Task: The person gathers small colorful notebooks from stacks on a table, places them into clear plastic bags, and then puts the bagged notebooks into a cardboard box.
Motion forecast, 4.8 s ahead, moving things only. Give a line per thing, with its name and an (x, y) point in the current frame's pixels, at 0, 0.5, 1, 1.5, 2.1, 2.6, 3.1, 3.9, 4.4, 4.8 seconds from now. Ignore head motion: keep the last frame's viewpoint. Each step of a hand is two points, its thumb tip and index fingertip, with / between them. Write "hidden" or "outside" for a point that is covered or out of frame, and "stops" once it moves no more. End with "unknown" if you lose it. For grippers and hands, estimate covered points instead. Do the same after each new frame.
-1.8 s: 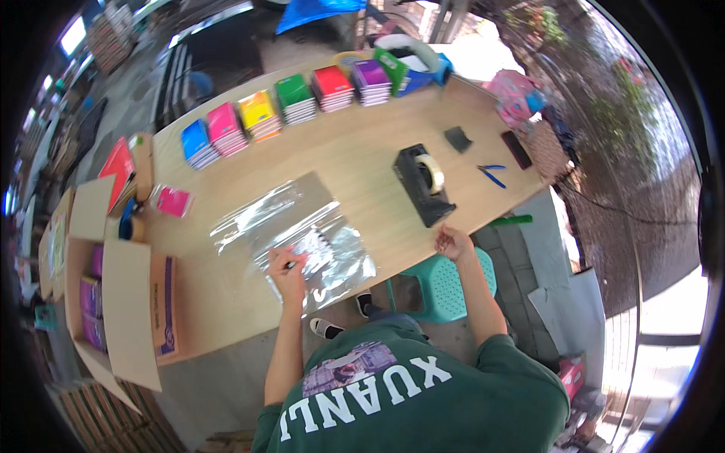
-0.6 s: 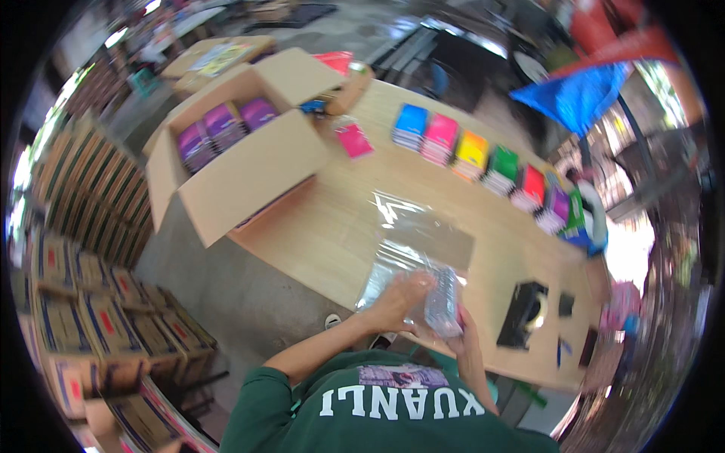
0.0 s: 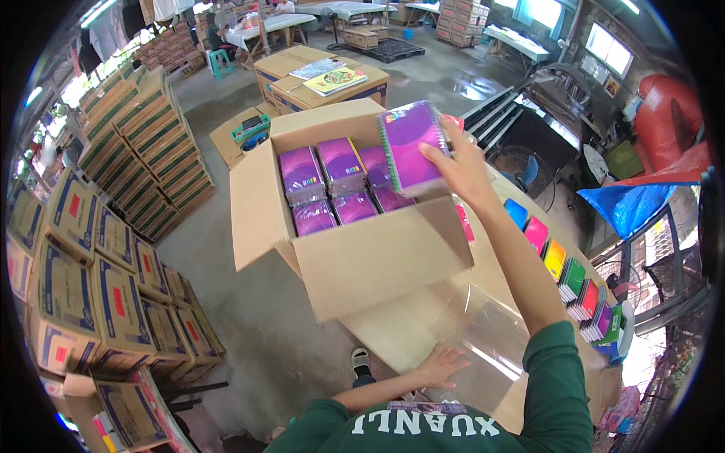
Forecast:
plastic-wrapped notebook pack with purple cover: (415, 147) (376, 152) stops
bunch of assorted colorful spiral notebooks: hidden hidden hidden hidden (500, 215) (496, 218) (501, 214) (534, 291) (531, 292) (539, 291)
clear plastic wrapping sheet: (478, 345) (478, 345) (478, 345) (467, 368) stops
left hand: (452, 385)/(469, 360) (461, 383)/(473, 355) (434, 388)/(459, 364) (434, 384)/(457, 366) (487, 225)/(479, 215) (481, 222)/(463, 197) (494, 207)/(490, 206) (527, 273)/(533, 283) (528, 281)/(529, 280) (529, 280)/(533, 282)
right hand: (426, 148)/(442, 118) (377, 181)/(374, 158) (509, 324)/(512, 314) (497, 406)/(504, 396) (509, 218)/(513, 217) (512, 219)/(521, 215) (519, 208)/(520, 206) (546, 302)/(542, 288) (582, 304)/(590, 306) (554, 297)/(555, 295)

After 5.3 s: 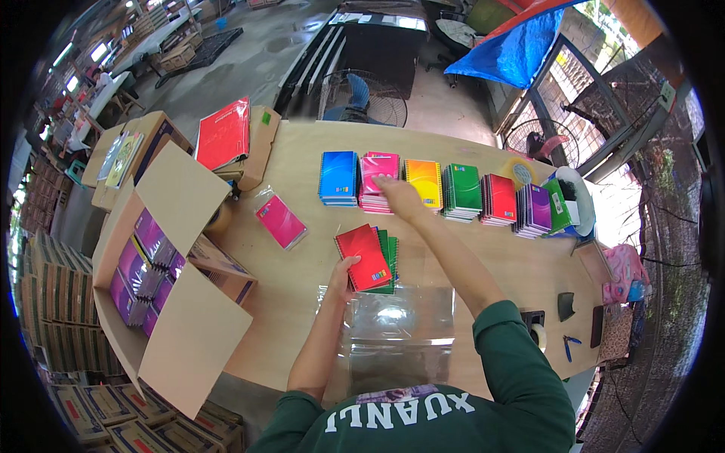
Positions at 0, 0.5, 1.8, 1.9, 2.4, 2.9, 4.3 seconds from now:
bunch of assorted colorful spiral notebooks: (367, 259) (398, 280) (419, 274) (415, 276) (421, 349) (431, 364) (413, 357)
left hand: (357, 256)/(366, 250) (380, 272)/(396, 274) (417, 279)/(415, 267) (414, 282)/(411, 269) (414, 360)/(415, 329) (426, 391)/(417, 338) (412, 372)/(400, 338)
right hand: (387, 194)/(375, 182) (420, 215)/(413, 196) (540, 209)/(543, 195) (512, 243)/(514, 215) (454, 349)/(453, 316) (434, 381)/(452, 335) (405, 374)/(425, 338)

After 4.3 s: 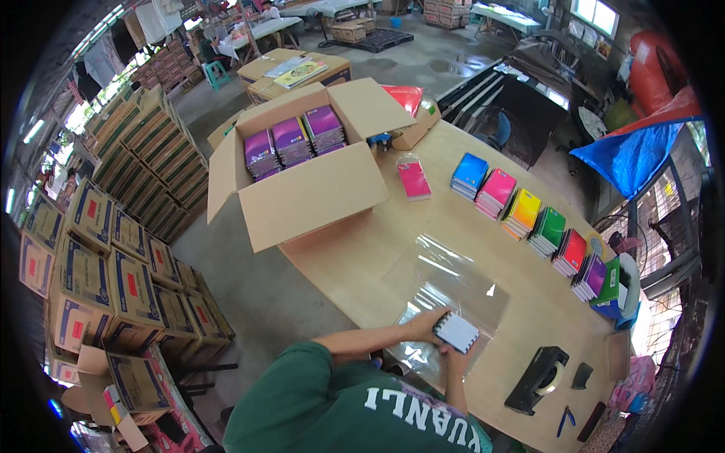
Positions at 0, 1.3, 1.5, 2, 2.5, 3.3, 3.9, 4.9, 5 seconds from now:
bunch of assorted colorful spiral notebooks: (455, 332) (462, 336) (462, 339) (457, 321) stops
left hand: (445, 348)/(453, 314) (446, 279)/(456, 267) (423, 326)/(434, 309) (413, 341)/(420, 320) (418, 333)/(427, 310) (412, 359)/(419, 350) (424, 341)/(424, 335) (435, 328)/(439, 323) (440, 318)/(441, 314)
right hand: (439, 345)/(471, 326) (475, 323)/(473, 325) (469, 329)/(472, 327) (447, 324)/(459, 304) (486, 329)/(485, 334) (469, 357)/(476, 354) (436, 360)/(441, 354) (455, 353)/(462, 334) (471, 350)/(475, 342)

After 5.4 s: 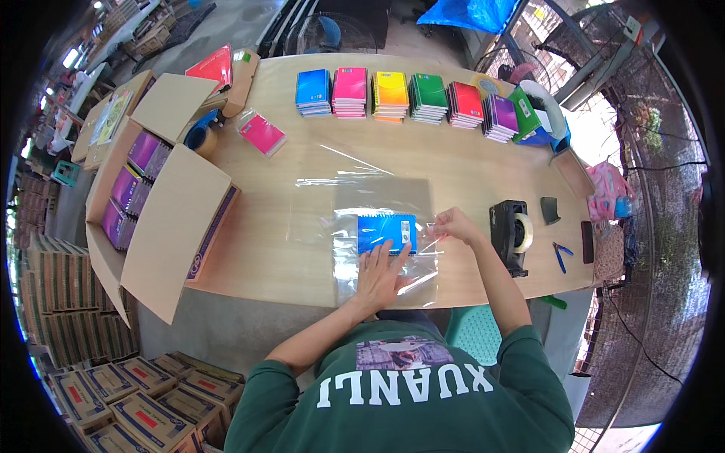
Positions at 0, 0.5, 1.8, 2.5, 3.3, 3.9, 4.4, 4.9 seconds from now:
bunch of assorted colorful spiral notebooks: (386, 234) (382, 237) (380, 229) (388, 232) (386, 232) (383, 233) (392, 228) (405, 237)
clear plastic wrapping sheet: (386, 240) (382, 237) (380, 235) (387, 239) (390, 235) (384, 237) (392, 231) (406, 240)
left hand: (407, 280)/(408, 248) (409, 279)/(402, 246) (417, 270)/(404, 247) (383, 273)/(384, 254) (395, 266)/(400, 241) (394, 269)/(400, 242) (388, 277)/(370, 247) (413, 271)/(366, 243)
right hand: (429, 230)/(433, 231) (371, 208)/(388, 218) (391, 230)/(386, 229) (395, 253)/(390, 234) (517, 264)/(517, 266) (428, 247)/(431, 250) (403, 234)/(412, 211) (401, 262)/(412, 212)

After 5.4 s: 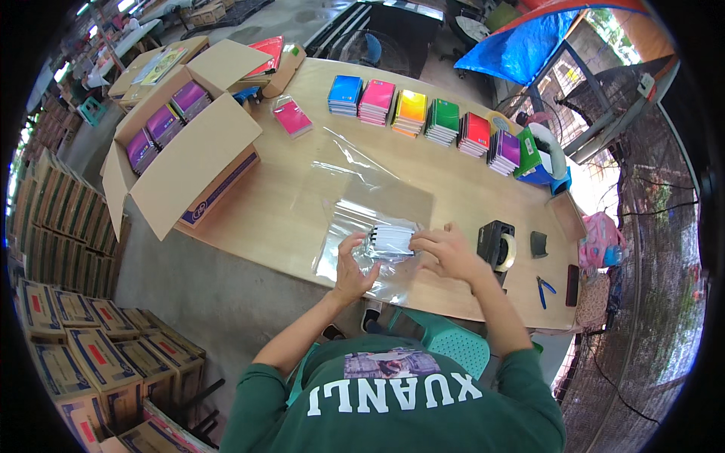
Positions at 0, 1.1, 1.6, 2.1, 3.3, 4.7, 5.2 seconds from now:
left hand: (378, 263)/(359, 237) (393, 233)/(397, 197) (397, 261)/(393, 229) (397, 246)/(389, 240) (387, 245)/(386, 239) (408, 252)/(419, 204) (382, 260)/(378, 221)
right hand: (419, 265)/(417, 241) (391, 243)/(404, 193) (392, 242)/(402, 193) (402, 228)/(410, 198) (499, 293)/(497, 298) (384, 270)/(383, 277) (400, 269)/(416, 232)

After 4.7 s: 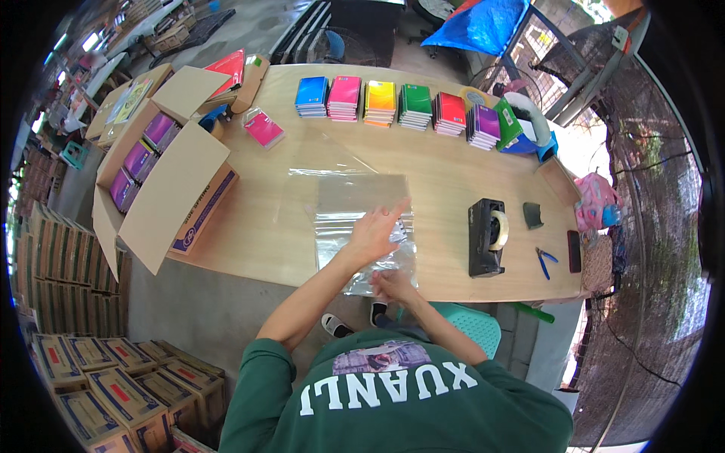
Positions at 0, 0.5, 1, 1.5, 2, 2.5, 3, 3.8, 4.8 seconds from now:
bunch of assorted colorful spiral notebooks: (385, 234) (382, 244) (379, 242) (376, 249) (376, 246) (374, 245) (373, 245) (388, 249) (381, 248)
clear plastic wrapping sheet: (385, 237) (382, 245) (379, 243) (376, 251) (376, 247) (375, 246) (373, 246) (388, 250) (380, 249)
left hand: (396, 248)/(398, 198) (370, 259)/(359, 222) (380, 271)/(362, 223) (377, 268)/(365, 249) (359, 277)/(381, 254) (361, 284)/(385, 259) (381, 266)/(373, 250) (381, 254)/(380, 244) (378, 254)/(375, 254)
right hand: (376, 268)/(377, 274) (390, 266)/(399, 226) (380, 273)/(394, 222) (398, 253)/(403, 238) (411, 246)/(400, 241) (378, 247)/(368, 229) (373, 244)/(373, 198) (388, 266)/(383, 259) (447, 276)/(443, 279)

